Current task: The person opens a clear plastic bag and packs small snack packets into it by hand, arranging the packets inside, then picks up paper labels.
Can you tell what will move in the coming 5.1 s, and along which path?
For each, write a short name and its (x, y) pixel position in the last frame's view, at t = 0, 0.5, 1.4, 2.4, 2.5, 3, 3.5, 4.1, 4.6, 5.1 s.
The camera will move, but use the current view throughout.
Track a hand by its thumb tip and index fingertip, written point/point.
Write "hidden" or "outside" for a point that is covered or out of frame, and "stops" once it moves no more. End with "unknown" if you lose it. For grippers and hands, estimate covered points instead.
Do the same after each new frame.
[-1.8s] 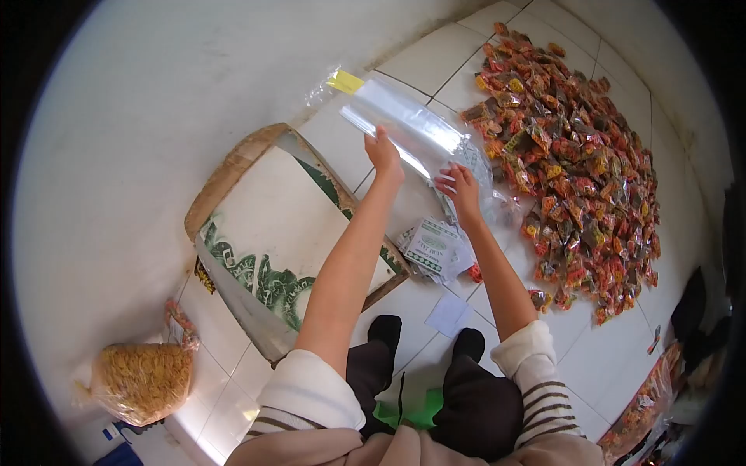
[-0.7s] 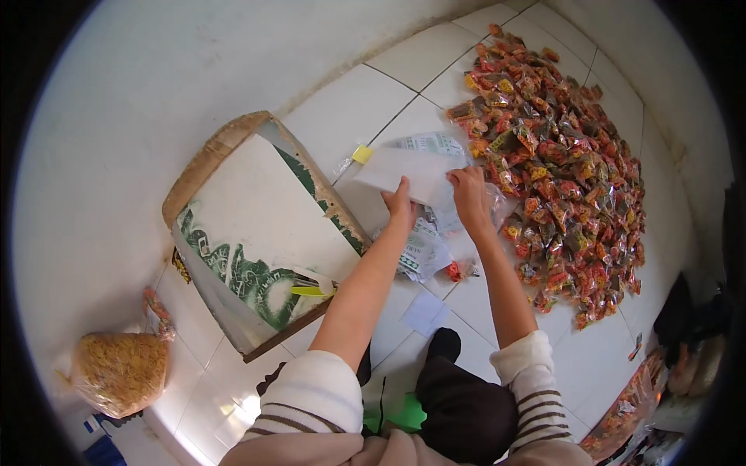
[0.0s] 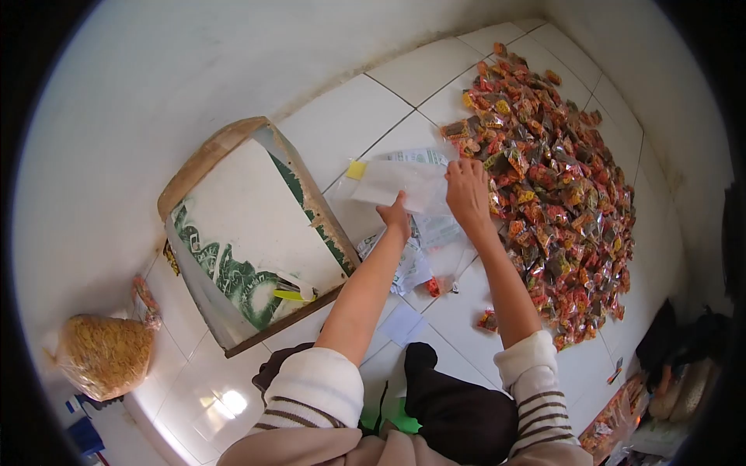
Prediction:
pack of clear plastic bags with yellow label: (404, 186) (381, 204) (396, 218) stops
single clear plastic bag: (429, 186) (488, 154) (158, 318) (180, 380) (187, 372) (212, 378) (236, 374) (239, 358) (178, 333) (103, 350)
left hand: (404, 189)/(390, 192) (400, 177)/(372, 197) (140, 329)/(139, 318) (140, 366)/(104, 341) (153, 361)/(132, 337) (176, 369)/(168, 364) (197, 356)/(176, 359) (185, 356)/(168, 360) (162, 325)/(146, 320) (110, 356)/(97, 363)
right hand: (448, 172)/(450, 168) (566, 122)/(570, 118) (254, 317)/(280, 291) (180, 356)/(130, 323) (182, 349)/(130, 320) (182, 348)/(167, 346) (191, 363)/(192, 360) (229, 320)/(235, 319) (167, 321)/(162, 304) (120, 334)/(97, 329)

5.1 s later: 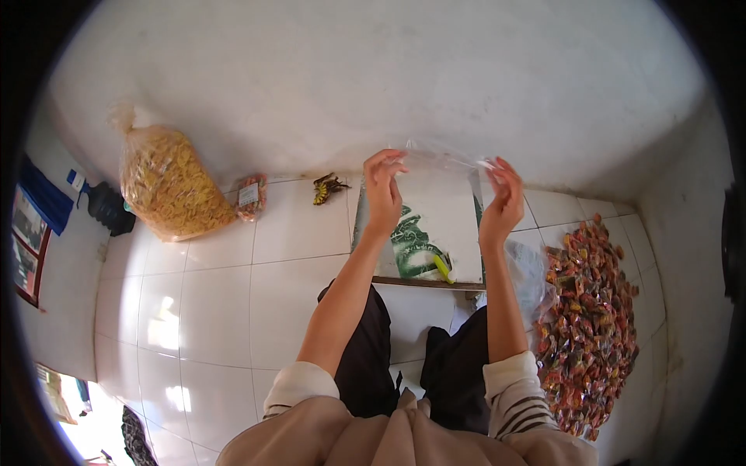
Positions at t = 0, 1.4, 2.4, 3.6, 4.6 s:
single clear plastic bag: (441, 169) (442, 231) (442, 231) (442, 231) (407, 223)
handful of orange snack packets: hidden hidden (551, 331) (527, 224) (433, 227)
left hand: (391, 175)/(404, 164) (561, 303)/(564, 286) (546, 332)/(553, 318) (521, 236)/(524, 189) (432, 206)/(431, 196)
right hand: (497, 182)/(493, 168) (560, 311)/(561, 308) (551, 338)/(560, 332) (536, 238)/(547, 222) (422, 234)/(445, 209)

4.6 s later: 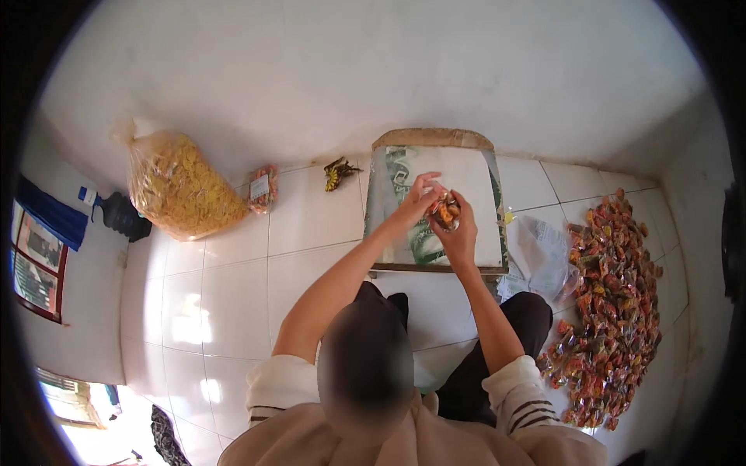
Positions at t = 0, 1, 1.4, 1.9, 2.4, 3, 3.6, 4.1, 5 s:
single clear plastic bag: (414, 210) (404, 197) (399, 190) (394, 194) (402, 223) (403, 216) (407, 217) (420, 212) (419, 206)
handful of orange snack packets: (444, 212) (430, 231) (422, 203) (406, 200) (412, 187) (413, 186) (414, 180) stops
left hand: (440, 190)/(440, 179) (406, 220)/(410, 214) (399, 216)/(391, 207) (407, 215)/(396, 206) (407, 266)/(406, 269) (392, 204)/(370, 197) (391, 210)/(401, 185) (401, 202)/(407, 181) (562, 335)/(574, 323)
right hand: (432, 220)/(455, 192) (421, 234)/(439, 217) (412, 205)/(431, 193) (397, 202)/(413, 183) (401, 188)/(420, 177) (407, 191)/(425, 176) (416, 199)/(427, 191) (434, 262)/(425, 246) (554, 352)/(567, 346)

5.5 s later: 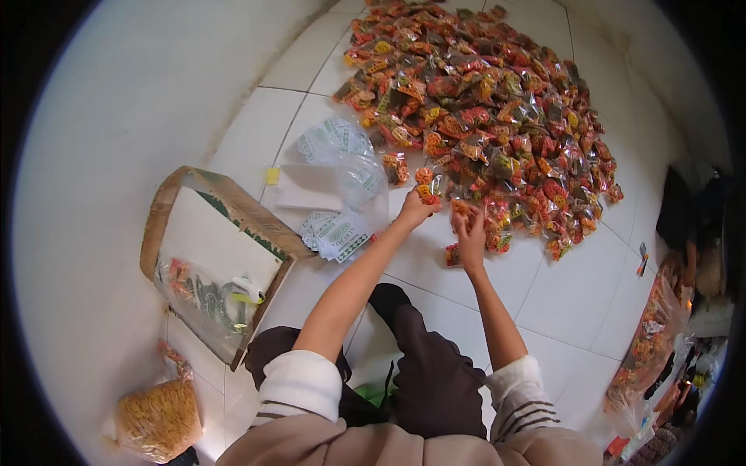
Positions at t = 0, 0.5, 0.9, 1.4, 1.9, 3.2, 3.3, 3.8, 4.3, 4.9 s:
single clear plastic bag: (205, 296) (205, 296) (205, 296) (205, 296) (205, 296) (198, 302) (199, 303) (196, 307) (194, 313) (207, 312)
handful of orange snack packets: (441, 196) (368, 185) (188, 295) (181, 332) (198, 343) (239, 336) (238, 343) (237, 350) (227, 335) (218, 300)
left hand: (443, 206)/(430, 192) (369, 229)/(348, 157) (199, 328)/(179, 288) (166, 362)/(162, 334) (166, 360)/(175, 346) (205, 342)/(207, 341) (204, 344)/(206, 342) (199, 345)/(203, 339) (200, 349)/(205, 343) (227, 346)/(225, 337)
right hand: (456, 215)/(465, 206) (392, 214)/(385, 182) (175, 349)/(145, 323) (168, 354)/(161, 337) (202, 370)/(178, 345) (237, 354)/(227, 333) (238, 361)/(225, 341) (237, 367)/(225, 347) (229, 354)/(216, 338) (213, 318)/(216, 300)

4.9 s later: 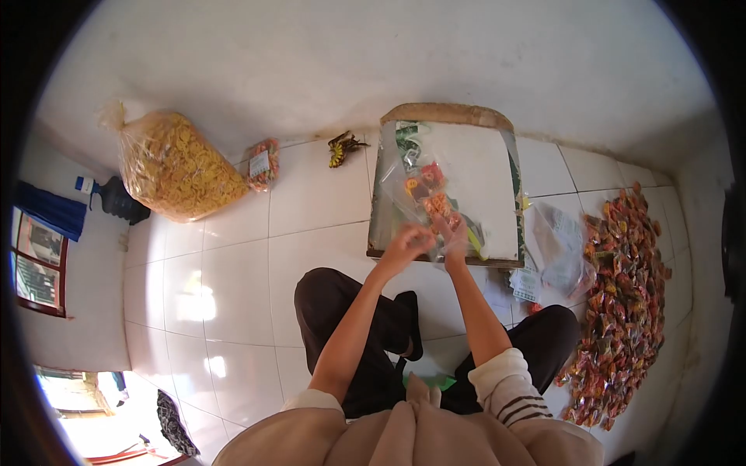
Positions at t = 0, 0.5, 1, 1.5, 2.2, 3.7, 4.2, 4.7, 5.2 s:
handful of orange snack packets: (441, 211) (419, 185) (416, 176) (416, 171) (416, 180) stops
handful of orange snack packets: hidden hidden hidden hidden hidden (557, 348) (565, 335) (605, 319) (611, 258)
left hand: (430, 247)/(430, 239) (396, 181)/(401, 179) (423, 186)/(397, 168) (413, 192)/(402, 174) (443, 184)/(428, 164) (556, 349)/(553, 335) (566, 339)/(559, 328) (606, 322)/(605, 302) (604, 251)/(602, 233)
right hand: (436, 218)/(449, 212) (425, 192)/(427, 185) (418, 185)/(431, 170) (416, 186)/(427, 177) (491, 270)/(485, 251) (563, 348)/(564, 354) (573, 334)/(571, 338) (605, 331)/(604, 333) (609, 280)/(623, 268)

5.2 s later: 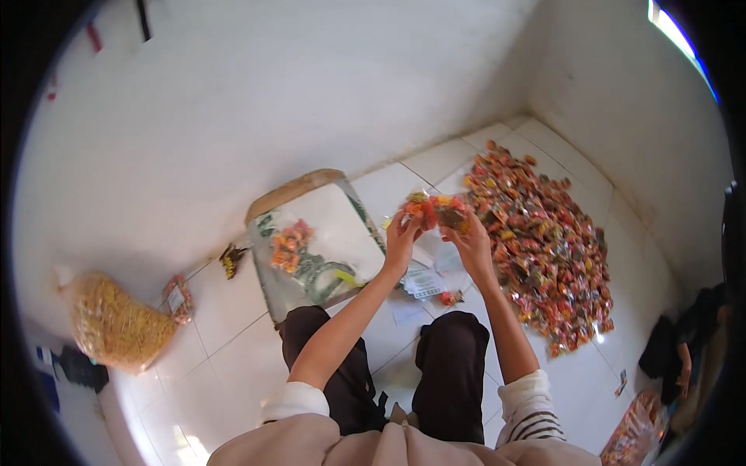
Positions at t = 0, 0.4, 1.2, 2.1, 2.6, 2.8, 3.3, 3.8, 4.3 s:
handful of orange snack packets: (435, 212) (322, 238) (304, 272) (355, 245) (370, 277) (352, 289) (329, 284) (293, 269) (291, 265)
left hand: (419, 212)/(417, 201) (317, 248)/(319, 231) (291, 254)/(293, 251) (331, 289)/(317, 281) (328, 290)/(326, 292) (318, 288)/(318, 289) (315, 289)/(319, 291) (272, 257)/(273, 254) (299, 264)/(275, 263)
right hand: (445, 228)/(455, 211) (339, 229)/(331, 233) (308, 291)/(306, 253) (349, 256)/(363, 235) (368, 283)/(380, 272) (349, 294)/(360, 284) (325, 293)/(333, 273) (296, 272)/(296, 262) (291, 270)/(296, 253)

